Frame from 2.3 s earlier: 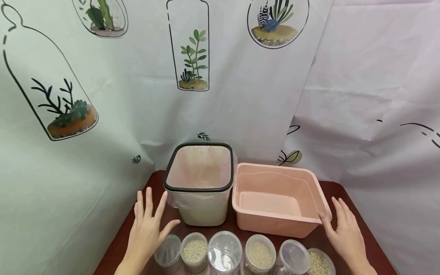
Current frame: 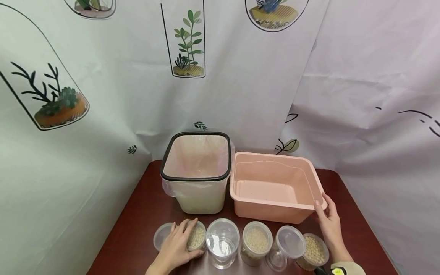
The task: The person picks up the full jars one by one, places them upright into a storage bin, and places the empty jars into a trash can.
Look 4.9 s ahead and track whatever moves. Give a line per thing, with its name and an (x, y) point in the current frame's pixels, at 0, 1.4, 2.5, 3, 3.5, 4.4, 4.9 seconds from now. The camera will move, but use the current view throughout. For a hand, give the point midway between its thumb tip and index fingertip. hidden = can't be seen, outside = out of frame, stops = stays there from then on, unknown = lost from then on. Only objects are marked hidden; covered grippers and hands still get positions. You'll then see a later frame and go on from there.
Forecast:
small clear jar of white beans: (197, 238) (193, 227) (212, 201) (235, 191) (251, 179) (263, 180) (259, 185)
left hand: (196, 238) (193, 228) (213, 201) (236, 191) (251, 179) (262, 178) (256, 186)

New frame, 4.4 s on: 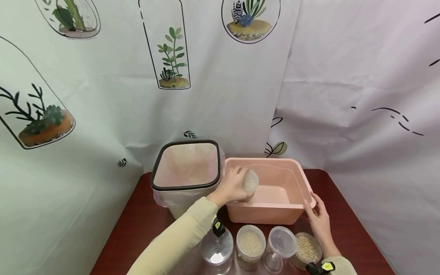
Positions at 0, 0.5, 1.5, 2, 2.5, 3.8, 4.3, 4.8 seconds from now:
small clear jar of white beans: (250, 183) (247, 188) (245, 194) (241, 194) stops
left hand: (250, 181) (245, 189) (241, 194) (244, 186) (245, 185) (262, 246) (258, 249) (258, 246)

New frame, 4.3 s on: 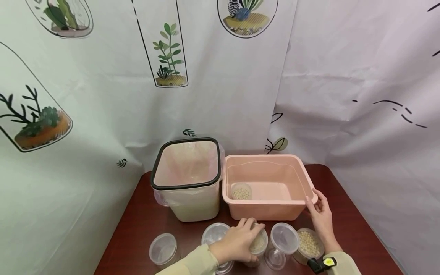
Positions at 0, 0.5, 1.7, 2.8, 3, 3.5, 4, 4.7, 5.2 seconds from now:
tall clear jar of pale grains: (256, 244) (257, 244) (253, 221) (264, 177) (266, 175) (270, 180) (271, 183) (272, 188) (273, 189)
left hand: (260, 247) (260, 244) (256, 220) (266, 175) (268, 173) (270, 176) (272, 182) (271, 189) (270, 191)

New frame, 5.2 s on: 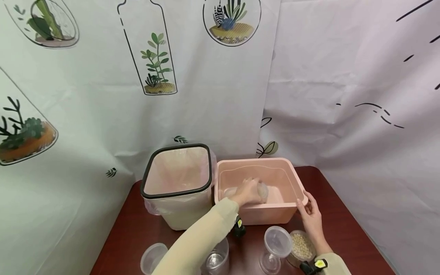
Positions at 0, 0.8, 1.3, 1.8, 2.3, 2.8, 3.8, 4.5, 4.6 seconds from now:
left hand: (261, 194) (262, 195) (262, 185) (265, 186) (272, 194) (281, 203) (325, 244) (330, 259) (327, 257)
right hand: (301, 199) (301, 199) (301, 198) (301, 198) (301, 198) (301, 198) (324, 207) (335, 213) (335, 213)

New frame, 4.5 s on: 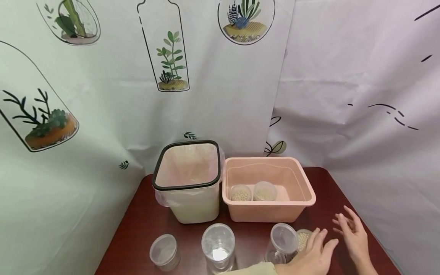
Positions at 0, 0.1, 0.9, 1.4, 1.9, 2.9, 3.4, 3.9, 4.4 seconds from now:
short clear jar of soybeans: (303, 240) (303, 240) (303, 240) (303, 240) (309, 243) (313, 245) (320, 242) (329, 232) (325, 213)
left hand: (338, 257) (334, 255) (326, 254) (322, 253) (316, 251) (318, 250) (329, 249) (340, 237) (332, 216)
right hand: (343, 214) (344, 214) (352, 215) (356, 218) (356, 219) (356, 219) (356, 218) (359, 218) (347, 209)

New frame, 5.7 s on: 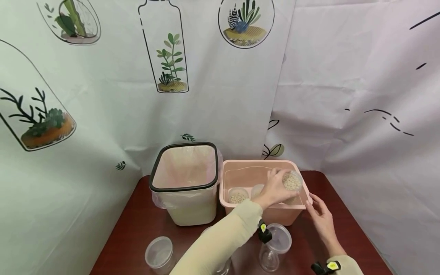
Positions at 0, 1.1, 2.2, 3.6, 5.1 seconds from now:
short clear jar of soybeans: (291, 183) (294, 195) (284, 200) stops
left hand: (295, 183) (295, 196) (287, 191) (272, 181) (224, 177)
right hand: (309, 202) (309, 203) (309, 203) (320, 206) (290, 238)

